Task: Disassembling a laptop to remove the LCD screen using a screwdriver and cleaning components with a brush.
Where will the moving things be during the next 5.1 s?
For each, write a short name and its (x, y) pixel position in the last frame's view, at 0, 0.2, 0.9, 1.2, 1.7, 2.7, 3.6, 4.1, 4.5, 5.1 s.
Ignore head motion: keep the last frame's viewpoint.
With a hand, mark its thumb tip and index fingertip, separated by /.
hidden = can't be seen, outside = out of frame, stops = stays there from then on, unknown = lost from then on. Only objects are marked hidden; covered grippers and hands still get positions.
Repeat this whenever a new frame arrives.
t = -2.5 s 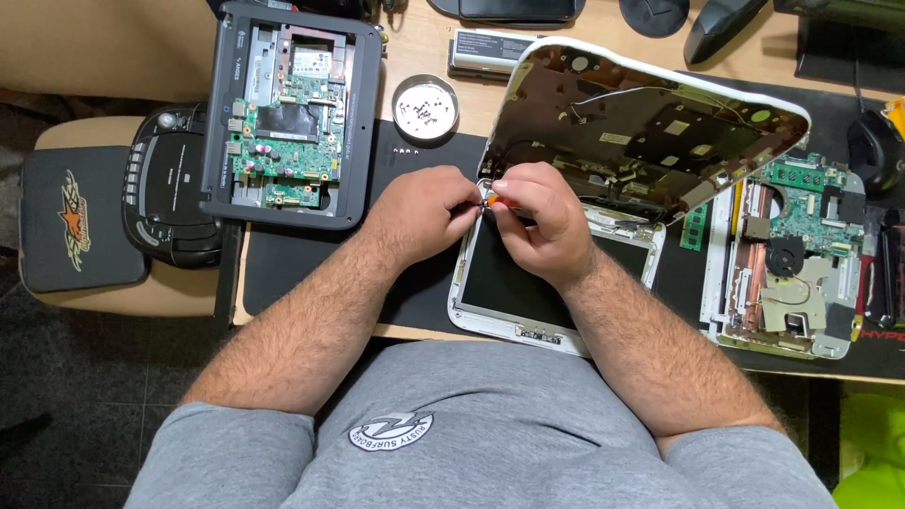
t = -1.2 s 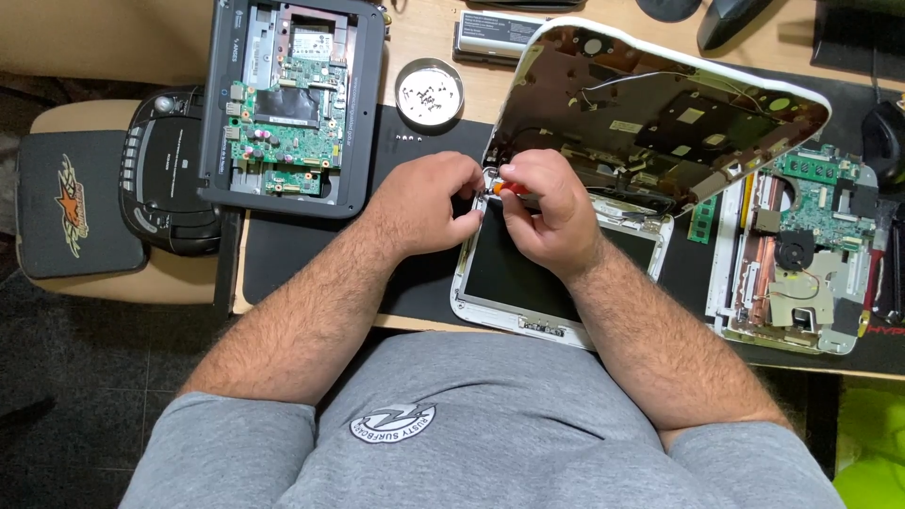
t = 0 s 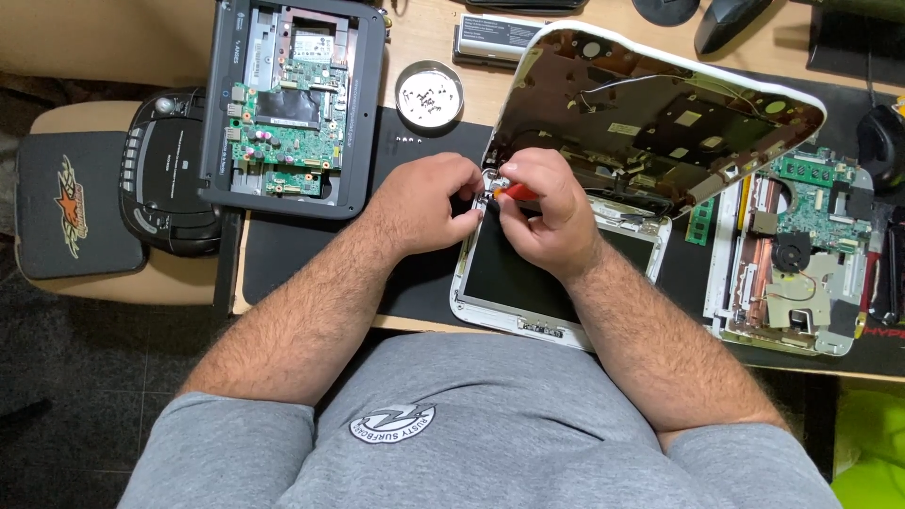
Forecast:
orange-handled screwdriver: (515, 191) (517, 194) (527, 192) (540, 196) hidden hidden hidden hidden hidden (741, 198)
left hand: (478, 215)/(472, 195) (477, 214)/(474, 193) (481, 201)/(479, 195) (484, 190)/(488, 193) (495, 195)/(504, 200) (493, 208)/(495, 212) (389, 143)/(389, 146) (376, 139)/(376, 145) (380, 144)/(378, 145) (432, 147)/(431, 148)
right hand: (499, 194)/(505, 165) (497, 198)/(508, 160) (512, 196)/(525, 171) (530, 204)/(544, 187) (505, 201)/(504, 190) (497, 219)/(498, 217) (497, 214)/(500, 213) (498, 217)/(500, 215) (497, 216)/(500, 216) (740, 214)/(771, 179)

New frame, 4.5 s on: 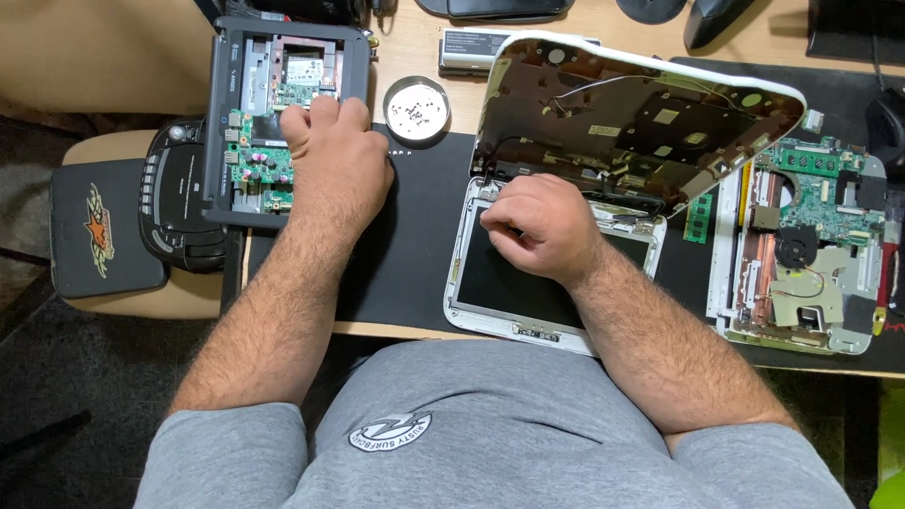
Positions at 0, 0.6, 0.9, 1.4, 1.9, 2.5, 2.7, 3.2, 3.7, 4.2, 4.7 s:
orange-handled screwdriver: hidden (711, 195) (712, 252) (705, 254) (699, 247) (690, 246) (690, 252) (699, 250) (706, 241) stops
left hand: (370, 158)/(368, 159) (409, 159)/(408, 160) (549, 287)/(558, 268) (564, 282)/(579, 257) (569, 281)/(579, 257) (579, 283)/(587, 256) (632, 290)/(647, 253) (670, 257)/(677, 246) (677, 252)/(674, 248) (683, 257)/(682, 241) (693, 250)/(683, 235)
right hand: (483, 222)/(485, 222) (710, 211)/(739, 174) (693, 252)/(726, 233) (698, 248)/(721, 233) (685, 239)/(721, 233) (686, 246)/(691, 235) (677, 252)/(698, 241) (680, 259)/(707, 230) (702, 249)/(711, 226) (696, 243)/(723, 219) (688, 242)/(722, 221)

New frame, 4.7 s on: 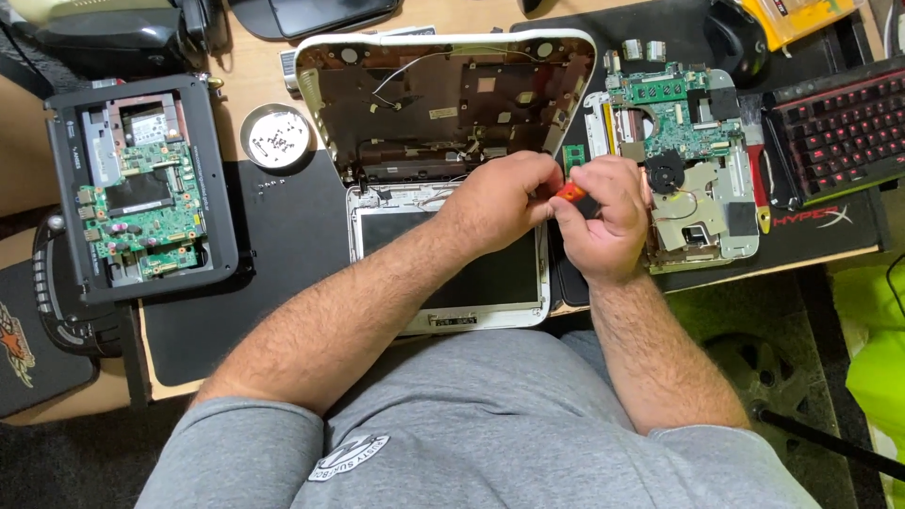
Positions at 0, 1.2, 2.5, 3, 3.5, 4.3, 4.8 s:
orange-handled screwdriver: (570, 192) (570, 189) (586, 194) (583, 198) (579, 199) (549, 236) (525, 247)
left hand: (565, 204)/(554, 193) (538, 196)/(560, 154) (498, 282)/(511, 246) (501, 280)/(512, 244) (499, 230)/(502, 211) (500, 227)/(501, 226) (502, 238)/(502, 233)
right hand: (552, 198)/(572, 171) (562, 188)/(574, 161) (567, 188)/(600, 162) (570, 188)/(600, 166) (559, 196)/(620, 165) (518, 233)/(518, 223) (498, 234)/(500, 235)

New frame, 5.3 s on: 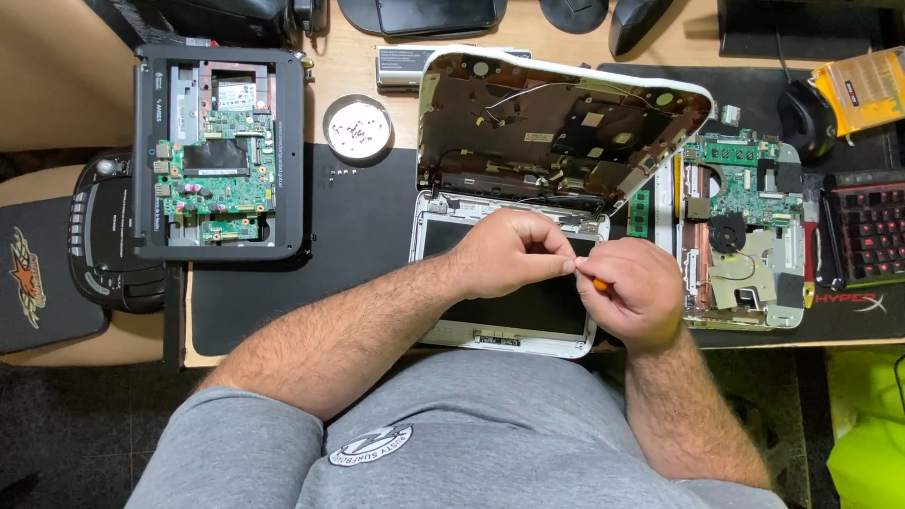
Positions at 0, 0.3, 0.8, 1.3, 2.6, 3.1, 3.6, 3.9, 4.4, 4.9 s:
orange-handled screwdriver: (601, 286) (599, 294) (609, 300) (592, 287) (616, 281) (508, 292) (422, 327) (420, 319) (416, 334) hidden
tiny silver screw: (575, 263) (566, 281) hidden hidden hidden (331, 189) stops
left hand: (572, 261)/(572, 262) (566, 279)/(564, 277) (540, 286)/(534, 285) (334, 191)/(328, 185) (323, 185)/(322, 174) (406, 313)/(405, 287) (401, 324)/(401, 313) (402, 318)/(393, 316) stops
right hand: (577, 264)/(579, 268) (569, 277)/(568, 284) (576, 285)/(577, 287) (570, 274)/(568, 279) (594, 277)/(591, 265) (499, 311)/(501, 276) (413, 338)/(402, 316) (415, 328)/(405, 310) (410, 341)/(392, 324) (395, 367)/(383, 339)

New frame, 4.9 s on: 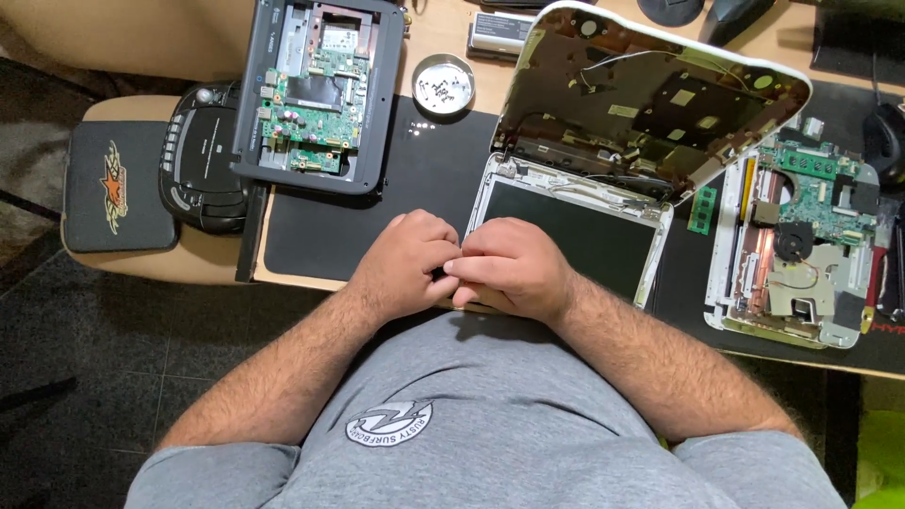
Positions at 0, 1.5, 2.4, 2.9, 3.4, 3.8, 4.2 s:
left hand: (462, 268)/(451, 267) (470, 269)/(455, 265) (471, 272)/(480, 271) (479, 273)/(458, 268) (474, 268)/(453, 265) (476, 276)/(465, 268) (474, 276)/(453, 266)
right hand: (453, 300)/(446, 273) (455, 292)/(443, 271) (465, 277)/(445, 263) (467, 279)/(446, 267) (463, 278)/(448, 264) (457, 285)/(454, 284) (460, 277)/(454, 259)

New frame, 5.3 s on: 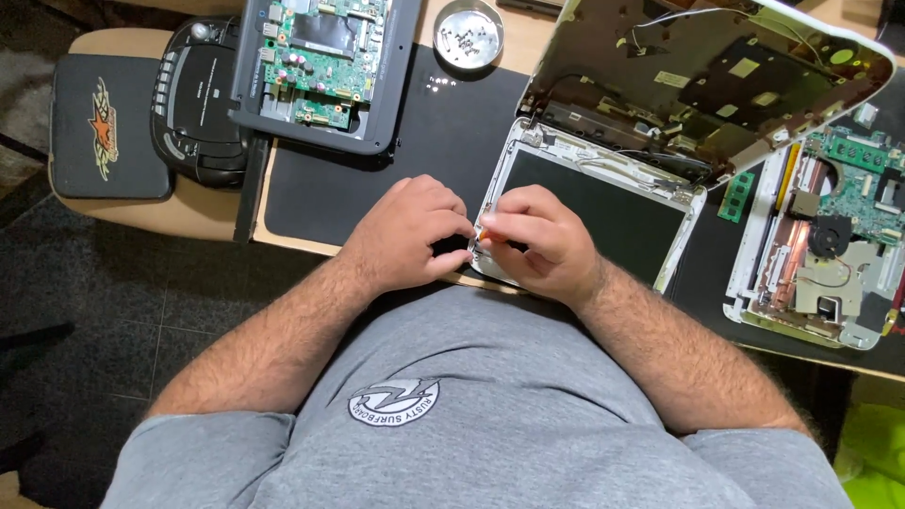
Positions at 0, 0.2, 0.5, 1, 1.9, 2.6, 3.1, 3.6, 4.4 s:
orange-handled screwdriver: (489, 236) (489, 238) (491, 238) (497, 237) (529, 226) stops
left hand: (469, 253)/(467, 234) (470, 254)/(467, 235) (468, 255)/(466, 236) (470, 256)/(466, 236) (475, 249)/(473, 229) (482, 226)/(478, 225) (484, 225)/(484, 221) (482, 225)/(483, 222) (476, 221)/(476, 221)
right hand: (488, 240)/(481, 224) (496, 236)/(479, 225) (494, 240)/(474, 222) (480, 243)/(473, 219) (510, 232)/(523, 208) (516, 229)/(533, 209) (520, 227)/(536, 206) (516, 229)/(532, 209) (520, 230)/(537, 216)

